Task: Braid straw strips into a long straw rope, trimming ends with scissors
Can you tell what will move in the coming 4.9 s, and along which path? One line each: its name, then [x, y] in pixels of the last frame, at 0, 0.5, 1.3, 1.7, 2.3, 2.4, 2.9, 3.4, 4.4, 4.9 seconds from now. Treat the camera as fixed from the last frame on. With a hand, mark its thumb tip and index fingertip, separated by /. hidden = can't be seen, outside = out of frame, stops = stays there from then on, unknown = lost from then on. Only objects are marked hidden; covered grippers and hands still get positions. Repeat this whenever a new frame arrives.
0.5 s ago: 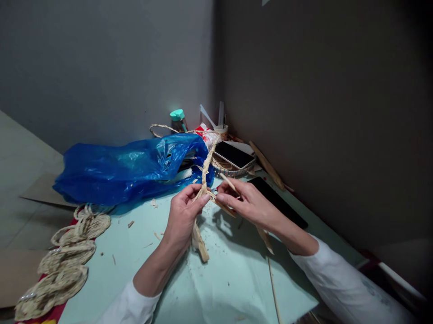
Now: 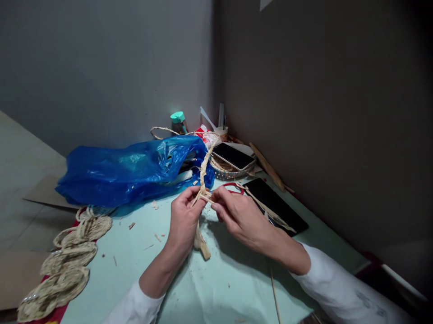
braided straw rope: [204, 171] [206, 171] [208, 175] [211, 174] [213, 176] [213, 176] [211, 173] [204, 174] [201, 182] [199, 187]
left hand: [211, 196]/[209, 190] [212, 196]/[210, 191] [213, 199]/[207, 196] [214, 199]/[210, 198] [207, 200]/[209, 204] [210, 201]/[208, 207] [215, 204]/[216, 209] [212, 220]/[218, 209] [206, 206]/[209, 211] [203, 209]/[204, 216]
right hand: [214, 204]/[213, 205] [218, 205]/[220, 209] [215, 200]/[206, 200] [216, 196]/[210, 200] [215, 198]/[217, 208] [216, 198]/[219, 209] [216, 195]/[214, 204] [213, 197]/[209, 205] [207, 208]/[201, 206] [208, 212]/[203, 209]

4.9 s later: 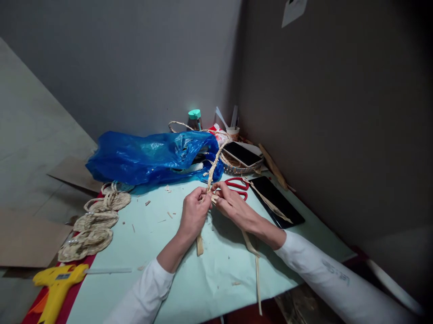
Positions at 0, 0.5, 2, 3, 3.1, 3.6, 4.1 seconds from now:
braided straw rope: [211, 174] [210, 173] [210, 174] [225, 169] [223, 169] [213, 169] [215, 170]
left hand: [213, 192]/[213, 199] [211, 193]/[212, 199] [217, 196]/[214, 198] [224, 196]/[224, 197] [222, 193]/[221, 194] [214, 188]/[209, 184] [210, 190]/[212, 196]
right hand: [217, 195]/[212, 193] [219, 198]/[219, 203] [214, 212]/[209, 213] [219, 173]/[222, 182] [216, 176]/[219, 184] [212, 188]/[209, 198] [214, 187]/[213, 195]

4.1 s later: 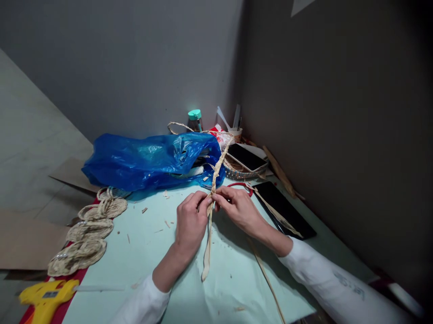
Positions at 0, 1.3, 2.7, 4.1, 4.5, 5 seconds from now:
braided straw rope: [215, 176] [211, 175] [212, 179] [200, 175] [194, 171] [187, 169]
red-handled scissors: [237, 188] [237, 188] [237, 188] hidden [228, 197] [230, 195]
left hand: [210, 198]/[213, 205] [219, 197]/[220, 199] [213, 197]/[214, 208] [204, 191]/[197, 198] [199, 186]/[195, 195] [192, 183]/[191, 193]

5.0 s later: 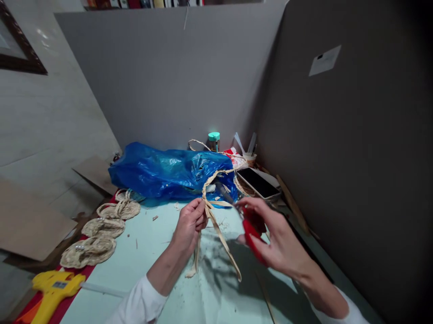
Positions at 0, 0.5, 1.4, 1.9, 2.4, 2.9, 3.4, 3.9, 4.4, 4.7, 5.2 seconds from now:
braided straw rope: [206, 186] [205, 186] [212, 190] [206, 190] [225, 195] [231, 201] [234, 203] [237, 202] [239, 198] [233, 196] [229, 194]
red-handled scissors: [245, 219] [231, 228] [230, 231] [249, 221] [276, 228] stops
left hand: [209, 200]/[206, 209] [211, 205]/[204, 211] [217, 205]/[217, 213] [207, 201]/[207, 211] [223, 212]/[221, 221] [224, 222]/[230, 225] [231, 225]/[231, 225] [238, 233]/[234, 226] [237, 229]/[238, 232] [231, 224]/[231, 224] [226, 221]/[226, 218]
right hand: [239, 230]/[239, 208] [232, 233]/[231, 220] [231, 229]/[226, 227] [259, 223]/[258, 222] [232, 216]/[229, 228] [229, 234]/[225, 238] [224, 249]/[217, 248] [239, 204]/[237, 202] [233, 201]/[236, 210] [231, 208]/[229, 214] [226, 217]/[231, 235]

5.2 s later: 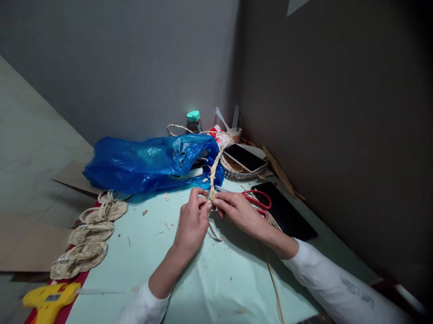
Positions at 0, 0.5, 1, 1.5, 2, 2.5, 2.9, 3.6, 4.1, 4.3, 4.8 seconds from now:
braided straw rope: [212, 176] [214, 173] [213, 171] [208, 173] [206, 174] [204, 179] [202, 178] [199, 176] [194, 177] [192, 175] [197, 174]
red-handled scissors: [252, 201] [252, 201] [252, 201] [252, 201] [252, 201] [252, 201] [252, 201] [241, 201] [236, 195] [246, 180] [221, 200]
left hand: [213, 202]/[212, 200] [211, 205]/[215, 207] [216, 218]/[222, 205] [214, 196]/[219, 194] [213, 199]/[216, 207] [209, 200]/[206, 207] [209, 196]/[205, 202] [203, 195]/[201, 199] [197, 192]/[196, 196] [194, 190]/[194, 194] [202, 194]/[202, 194]
right hand: [212, 199]/[220, 214] [215, 193]/[217, 206] [215, 190]/[213, 200] [212, 194]/[212, 202] [215, 195]/[213, 192] [216, 205]/[211, 202] [219, 202]/[214, 204] [249, 197]/[248, 192] [245, 198]/[245, 194] [249, 190]/[244, 178] [231, 207]/[220, 196]

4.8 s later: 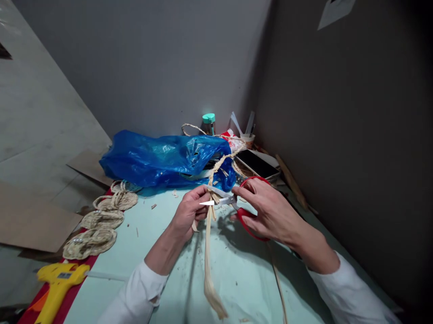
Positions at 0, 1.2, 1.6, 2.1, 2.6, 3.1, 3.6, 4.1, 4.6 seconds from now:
braided straw rope: [212, 175] [213, 175] [215, 174] [216, 176] [211, 176] [224, 179] [224, 180] [230, 183] [233, 181]
red-handled scissors: [237, 202] [236, 206] [236, 206] [236, 211] [244, 201] [262, 203] stops
left hand: [216, 194]/[215, 194] [214, 200]/[213, 195] [217, 204]/[214, 197] [216, 197]/[212, 198] [214, 195]/[209, 199] [224, 202]/[223, 210] [223, 205]/[222, 211] [226, 207]/[222, 211] [231, 207]/[228, 215]
right hand: [243, 211]/[233, 198] [233, 209]/[233, 204] [226, 212]/[232, 206] [227, 206]/[235, 205] [254, 202]/[248, 198] [228, 208]/[229, 215] [231, 221]/[227, 219] [218, 230]/[216, 229] [227, 187]/[229, 196]

